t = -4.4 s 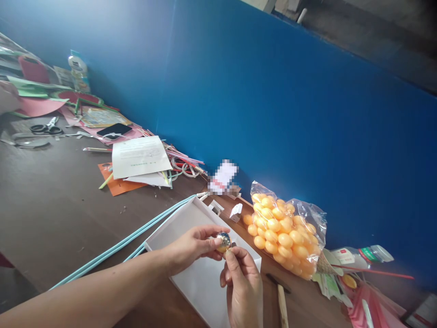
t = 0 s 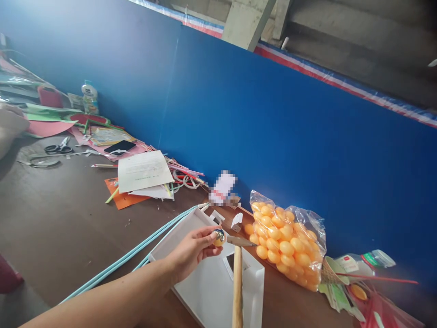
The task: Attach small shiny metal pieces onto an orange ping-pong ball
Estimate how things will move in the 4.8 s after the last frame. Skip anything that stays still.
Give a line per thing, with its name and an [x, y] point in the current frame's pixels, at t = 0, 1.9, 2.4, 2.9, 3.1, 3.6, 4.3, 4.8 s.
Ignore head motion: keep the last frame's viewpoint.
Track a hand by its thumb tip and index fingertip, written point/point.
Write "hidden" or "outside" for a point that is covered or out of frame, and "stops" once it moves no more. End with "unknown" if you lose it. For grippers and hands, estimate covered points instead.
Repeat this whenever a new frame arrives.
orange ping-pong ball with shiny metal pieces: [218, 238] [215, 233] [213, 235] [212, 234] [211, 230] [210, 230] [214, 232] [217, 232]
left hand: [218, 234]/[223, 230] [215, 228]/[220, 225] [216, 228]/[216, 227] [214, 229]/[215, 226] [212, 227]/[213, 223] [212, 225]/[213, 223] [213, 227]/[218, 225] [213, 226]/[221, 227]

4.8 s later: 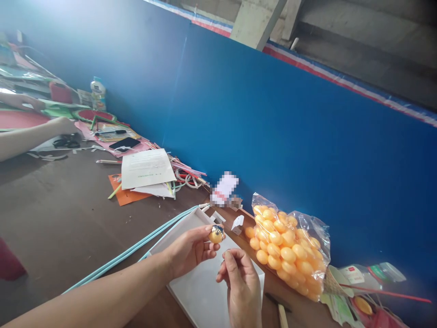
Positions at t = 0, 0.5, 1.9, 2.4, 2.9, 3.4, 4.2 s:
orange ping-pong ball with shiny metal pieces: [216, 234] [218, 238] [223, 246] stops
left hand: [213, 228]/[221, 229] [215, 232]/[224, 232] [220, 243]/[229, 237] stops

